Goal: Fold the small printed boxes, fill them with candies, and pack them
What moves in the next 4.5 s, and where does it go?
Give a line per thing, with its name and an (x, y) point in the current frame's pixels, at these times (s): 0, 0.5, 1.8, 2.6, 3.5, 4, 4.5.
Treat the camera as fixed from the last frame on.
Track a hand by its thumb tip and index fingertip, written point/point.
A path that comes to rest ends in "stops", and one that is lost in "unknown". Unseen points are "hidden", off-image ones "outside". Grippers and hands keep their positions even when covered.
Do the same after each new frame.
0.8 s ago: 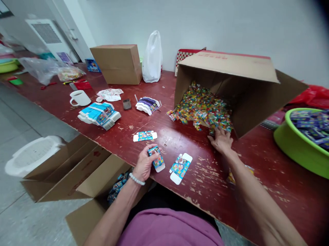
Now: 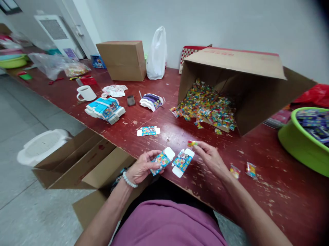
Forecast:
small blue printed candy box: (161, 161) (169, 176) (169, 170) (170, 172) (169, 173) (162, 171) (118, 179)
colorful wrapped candy: (192, 143) (177, 160) hidden hidden hidden hidden hidden
left hand: (163, 166)/(162, 154) (176, 176)/(173, 166) (169, 154)/(174, 155) (170, 154)/(178, 155) (170, 156)/(177, 160) (162, 153)/(166, 157) (121, 165)/(118, 161)
right hand: (194, 147)/(189, 146) (180, 156)/(181, 155) (174, 159)/(175, 152) (176, 162)/(176, 166) (172, 169)/(170, 164) (163, 179)/(160, 158) (183, 166)/(188, 155)

